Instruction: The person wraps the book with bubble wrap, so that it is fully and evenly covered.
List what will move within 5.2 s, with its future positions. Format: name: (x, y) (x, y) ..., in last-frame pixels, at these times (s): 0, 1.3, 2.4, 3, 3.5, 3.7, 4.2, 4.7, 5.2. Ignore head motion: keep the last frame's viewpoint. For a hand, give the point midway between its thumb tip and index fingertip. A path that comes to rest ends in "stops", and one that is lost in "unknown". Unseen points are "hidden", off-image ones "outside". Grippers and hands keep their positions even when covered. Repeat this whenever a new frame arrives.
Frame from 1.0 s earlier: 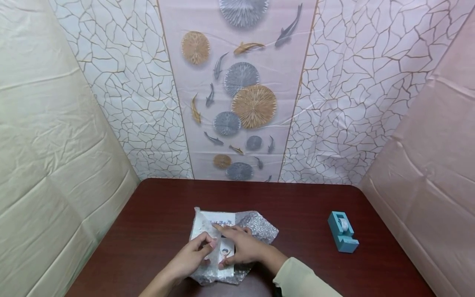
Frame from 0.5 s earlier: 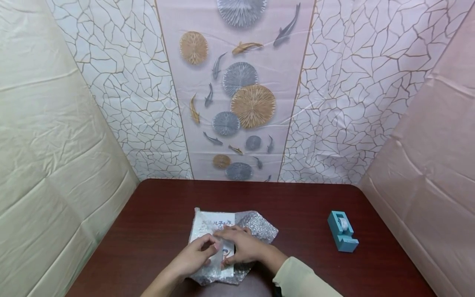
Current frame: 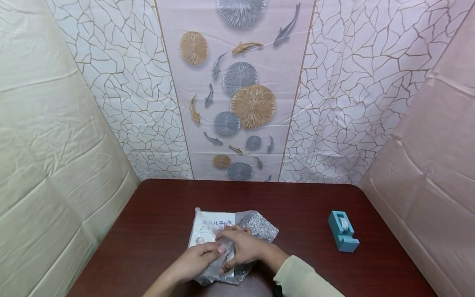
left hand: (229, 248) (228, 258) (219, 233) (232, 235) (238, 237) stops
right hand: (222, 253) (224, 253) (224, 253) (225, 254) (229, 251) (231, 250) (234, 249) (235, 249) (260, 228)

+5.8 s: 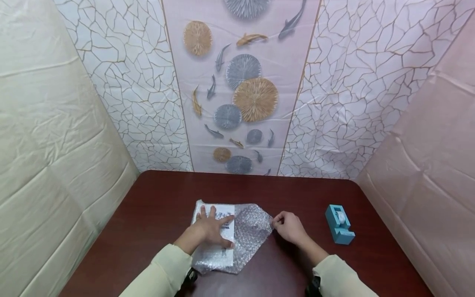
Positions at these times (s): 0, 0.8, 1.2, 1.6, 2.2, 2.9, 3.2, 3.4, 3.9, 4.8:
bubble wrap sheet: (230, 235) (227, 235) (223, 236) (218, 235) (216, 236) (215, 236) (215, 236) (215, 236) (212, 235) (211, 235)
left hand: (240, 228) (238, 229) (238, 228) (236, 228) (232, 230) (231, 227) (229, 227) (229, 226) (228, 223) (218, 215)
right hand: (277, 221) (269, 207) (260, 203) (253, 203) (244, 206) (238, 209) (240, 206) (242, 204) (240, 207) (233, 217)

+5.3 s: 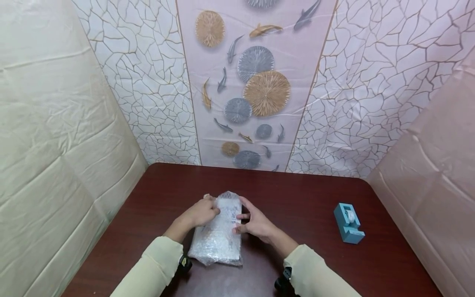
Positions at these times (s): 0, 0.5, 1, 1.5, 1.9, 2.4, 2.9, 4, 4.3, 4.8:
left hand: (222, 212) (222, 214) (222, 206) (224, 205) (223, 210) (225, 207) (226, 209) (227, 210) (227, 211) (231, 217)
right hand: (241, 212) (238, 214) (237, 216) (234, 218) (233, 220) (233, 220) (232, 219) (228, 219) unknown

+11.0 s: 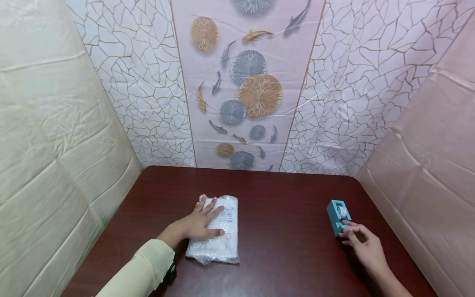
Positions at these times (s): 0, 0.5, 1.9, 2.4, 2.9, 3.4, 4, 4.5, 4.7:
piece of clear tape: (348, 230) (345, 224) (247, 217) (221, 221) (208, 219) (203, 221) stops
right hand: (347, 228) (344, 223) (250, 217) (232, 225) (218, 227) (211, 231) stops

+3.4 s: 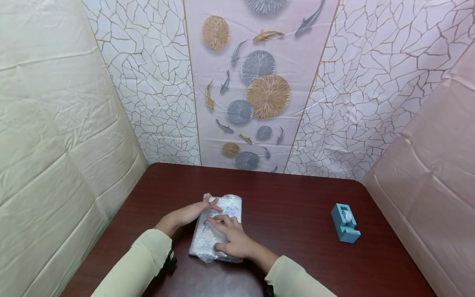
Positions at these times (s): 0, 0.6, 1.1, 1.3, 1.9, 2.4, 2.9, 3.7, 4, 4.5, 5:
left hand: (222, 205) (219, 215) (224, 217) (224, 217) (222, 212) (224, 212) stops
right hand: (215, 230) (213, 227) (213, 230) (213, 230) (218, 224) (218, 225) (218, 226) (222, 225) (226, 225) (231, 232) (230, 232)

